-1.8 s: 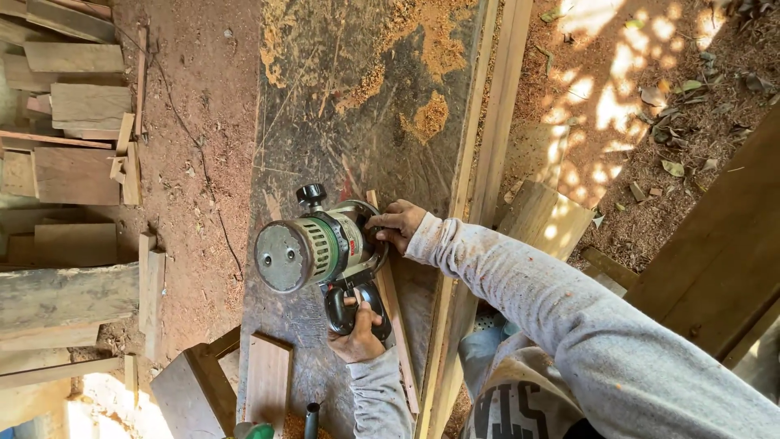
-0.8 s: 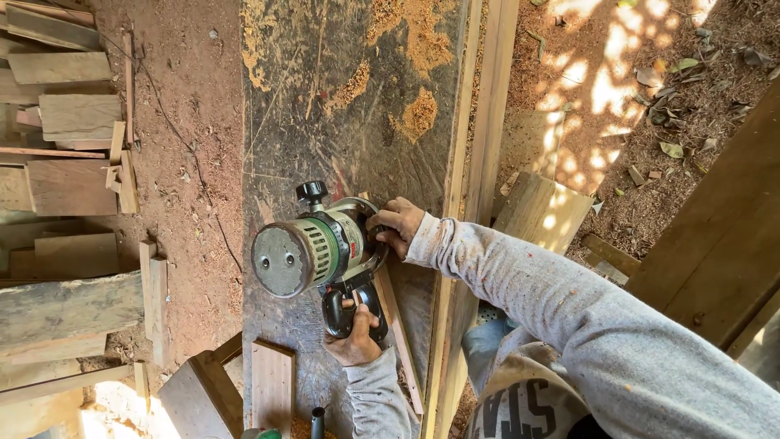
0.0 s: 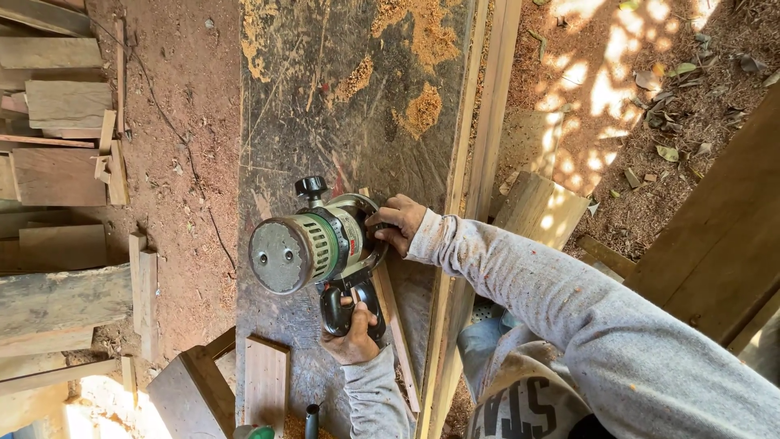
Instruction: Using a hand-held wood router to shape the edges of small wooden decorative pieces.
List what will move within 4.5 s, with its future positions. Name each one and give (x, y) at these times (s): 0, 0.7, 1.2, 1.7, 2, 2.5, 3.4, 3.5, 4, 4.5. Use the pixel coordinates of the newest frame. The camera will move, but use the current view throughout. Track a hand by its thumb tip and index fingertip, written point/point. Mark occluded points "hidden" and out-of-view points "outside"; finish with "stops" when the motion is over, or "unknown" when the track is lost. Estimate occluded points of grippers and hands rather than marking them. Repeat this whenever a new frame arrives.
green and silver wood router: (317, 248) (314, 269) (313, 281) (311, 287) (309, 290) (308, 306) (312, 334) (312, 334) (312, 335) (304, 329)
left hand: (357, 307)/(349, 301) (359, 327)/(348, 320) (356, 335)/(346, 327) (360, 340)/(349, 332) (362, 340)/(350, 333) (365, 352)/(353, 348) (377, 373)/(361, 371) (376, 371)/(361, 370) (377, 370)/(361, 370) (354, 378)/(337, 374)
right hand: (384, 234)/(372, 224) (375, 247)/(362, 238) (373, 258)/(358, 246) (368, 263)/(353, 247) (366, 267)/(351, 250) (364, 280)/(350, 265) (366, 299)/(352, 285) (365, 299)/(352, 284) (364, 298)/(350, 285) (376, 305)/(340, 267)

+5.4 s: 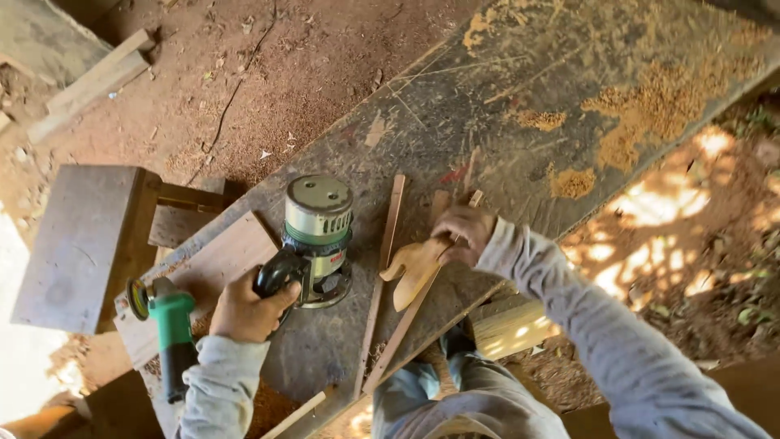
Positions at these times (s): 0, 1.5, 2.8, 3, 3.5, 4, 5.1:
green and silver wood router: (316, 241) (315, 252) (357, 271) (359, 272) (358, 270) (363, 263) (371, 251)
small carved wooden piece: (416, 267) (401, 292) (404, 317) stops
left hand: (300, 287)/(287, 285) (316, 301)/(300, 303) (376, 345)/(361, 330) (373, 344)/(363, 337) (356, 344)/(351, 333) (348, 332)/(345, 320) (355, 321)/(354, 312)
right hand: (438, 260)/(437, 236) (409, 295)/(407, 259) (409, 283)/(403, 264) (412, 281)/(407, 268) (416, 286)/(416, 274) (419, 284)/(421, 273) (431, 273)/(433, 260)

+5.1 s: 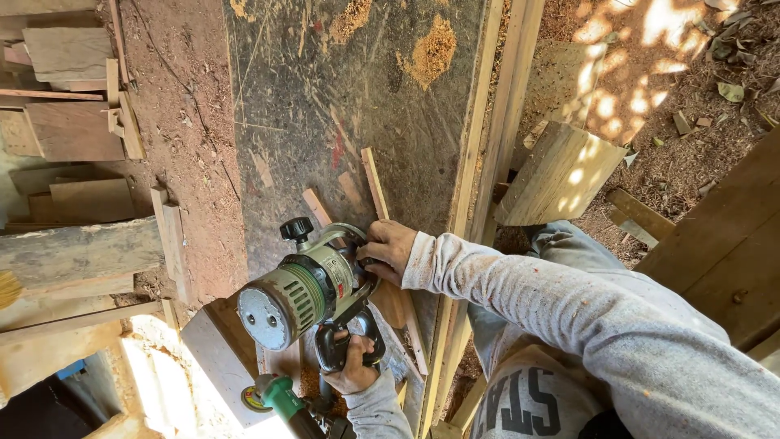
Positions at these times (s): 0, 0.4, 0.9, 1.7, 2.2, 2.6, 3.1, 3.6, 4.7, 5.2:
green and silver wood router: (311, 291) (313, 296) (320, 322) (338, 339) (349, 349) (350, 358) (353, 366) (357, 370) (362, 371) (349, 362)
small carved wooden piece: (389, 304) (389, 304) (389, 304) (372, 280) (363, 266) (368, 272) stops
left hand: (354, 341)/(348, 336) (358, 347)/(348, 339) (372, 369)/(360, 363) (393, 387)/(382, 379) (403, 396)/(386, 389) (412, 402)/(395, 395) (416, 410)/(401, 402) (420, 415)/(407, 405) (423, 415)/(409, 407) (397, 428)/(369, 405)
right hand: (370, 266)/(361, 257) (375, 271)/(366, 261) (380, 291)/(367, 282) (370, 284)/(347, 258) (382, 294)/(344, 258) (382, 300)/(344, 258) (392, 307)/(345, 256) (394, 308)/(345, 258) (400, 307)/(346, 257) (390, 285)/(351, 250)

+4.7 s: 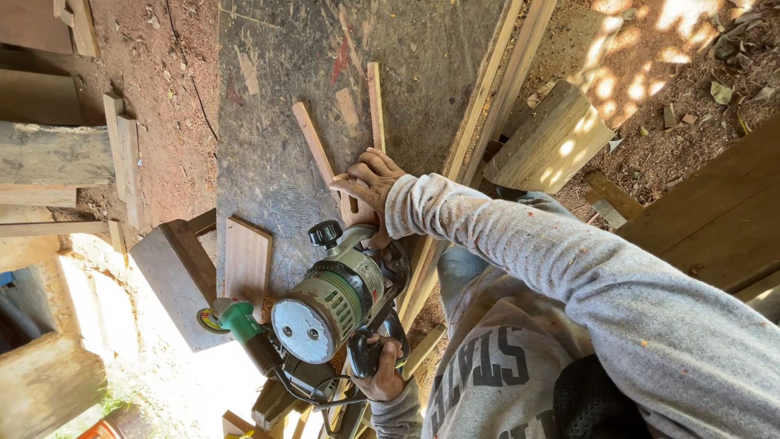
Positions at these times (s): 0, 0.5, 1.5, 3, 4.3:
green and silver wood router: (334, 300) (323, 289) (234, 203) (242, 206) (228, 218)
small carved wooden piece: (360, 212) (358, 207) (377, 233) (389, 170) (383, 166)
left hand: (389, 347)/(377, 338) (363, 355)/(338, 332) (230, 228)/(225, 236) (226, 219)/(214, 213) (219, 233)/(210, 229)
right hand: (381, 244)/(334, 183) (374, 221)/(339, 177) (356, 211)/(360, 200) (354, 143)/(348, 139) (374, 182)/(339, 169)

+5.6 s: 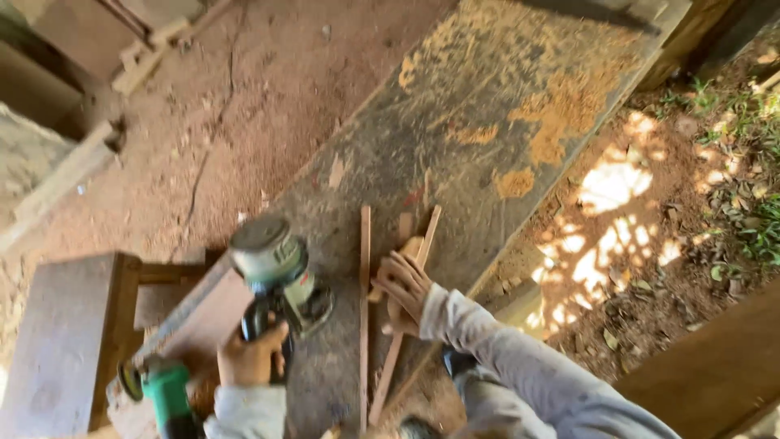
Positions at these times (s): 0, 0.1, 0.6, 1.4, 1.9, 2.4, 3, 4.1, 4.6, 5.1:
green and silver wood router: (277, 278) (278, 279) (356, 226) (387, 231) (391, 229) (396, 223) (398, 222) (406, 224) (406, 223) (368, 226)
left hand: (281, 329)/(272, 321) (282, 331)/(274, 321) (364, 293)/(352, 280) (386, 300)/(386, 291) (383, 300)/(387, 286) (390, 294)/(394, 284) (394, 292)/(394, 282) (398, 291)/(397, 282) (404, 292)/(399, 277) (361, 294)/(352, 283)
right hand: (386, 329)/(378, 278) (403, 302)/(405, 264) (434, 258)/(446, 232) (441, 252)/(437, 237) (446, 252)/(443, 237) (450, 253)/(450, 236) (453, 255)/(453, 237) (459, 255)/(461, 238) (457, 254)/(460, 237) (450, 256)/(462, 225)

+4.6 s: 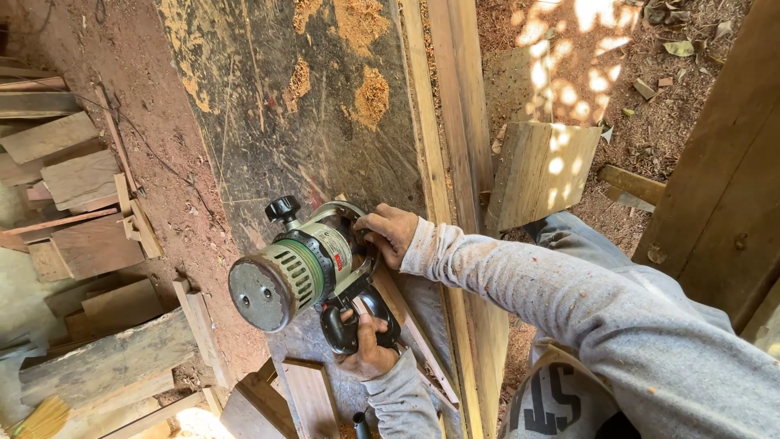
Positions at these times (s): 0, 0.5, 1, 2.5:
green and silver wood router: (302, 272) (275, 311) (286, 357) (275, 349)
small carved wooden piece: (388, 293) (388, 293) (377, 280) (421, 367)
left hand: (361, 321)/(348, 310) (320, 373)/(310, 365) (304, 409)/(308, 413) (279, 375)/(273, 368)
right hand: (378, 235)/(359, 228) (368, 252)/(343, 223) (384, 247)/(357, 251) (448, 388)/(433, 372)

